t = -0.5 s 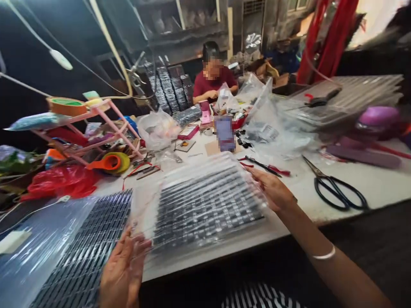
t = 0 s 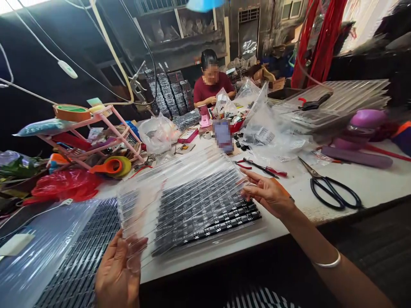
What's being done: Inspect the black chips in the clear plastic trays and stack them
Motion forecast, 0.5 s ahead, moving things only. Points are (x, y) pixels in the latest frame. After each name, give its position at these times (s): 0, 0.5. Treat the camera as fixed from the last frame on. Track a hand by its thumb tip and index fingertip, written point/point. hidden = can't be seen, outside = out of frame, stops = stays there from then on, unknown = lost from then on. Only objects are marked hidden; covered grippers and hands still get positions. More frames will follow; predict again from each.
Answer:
right hand: (244, 188)/(238, 168) (253, 191)/(247, 170)

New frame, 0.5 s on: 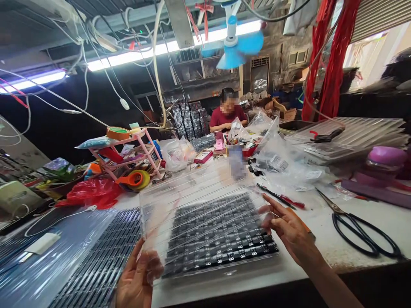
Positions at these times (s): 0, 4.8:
left hand: (149, 252)/(145, 240) (168, 264)/(163, 240)

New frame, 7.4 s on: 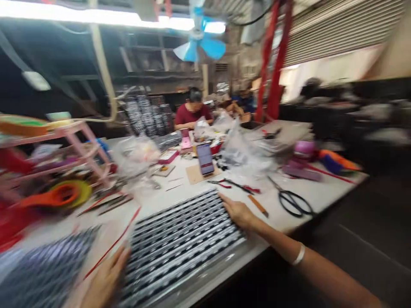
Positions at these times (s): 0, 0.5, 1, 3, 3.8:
clear plastic tray of black chips: (180, 242) (182, 242) (187, 240) (371, 285) (374, 288)
empty clear ribbed plastic tray: (180, 240) (182, 239) (186, 236) (371, 283) (371, 285)
left hand: (130, 248)/(132, 242) (134, 235)/(135, 239) (137, 242)/(132, 241) (358, 301)/(328, 287) (346, 256)/(328, 246)
right hand: (225, 205)/(220, 195) (226, 205)/(221, 194) (223, 203)/(219, 192) (401, 231)/(393, 235) outside

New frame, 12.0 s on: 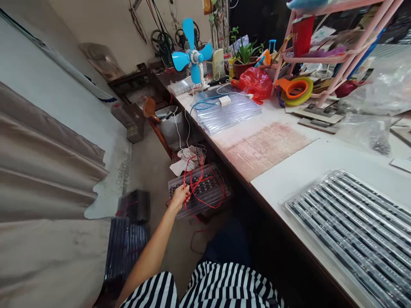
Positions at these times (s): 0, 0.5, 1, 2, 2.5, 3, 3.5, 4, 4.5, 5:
clear plastic tray of black chips: (360, 235) (360, 235) (375, 242) outside outside stops
empty clear ribbed plastic tray: (360, 233) (360, 233) (371, 238) outside outside outside outside outside outside outside

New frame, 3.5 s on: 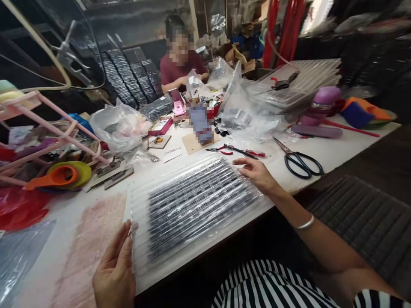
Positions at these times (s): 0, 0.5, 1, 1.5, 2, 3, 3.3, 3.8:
empty clear ribbed plastic tray: (191, 204) (192, 201) (189, 206) (197, 205) (202, 207) (200, 204) (196, 203) (200, 202)
left hand: (133, 234)/(125, 225) (137, 233)/(126, 223) (127, 245)/(121, 231) (133, 241)/(131, 227) (129, 242)/(132, 225) (137, 240)/(134, 223) (147, 236)/(138, 221) (148, 234)/(149, 219)
right hand: (237, 170)/(233, 163) (239, 173)/(235, 163) (245, 176)/(242, 163) (240, 177)/(239, 168) (242, 176)/(239, 171) (238, 180)/(237, 170) (238, 179)/(233, 169) (240, 179)/(232, 172)

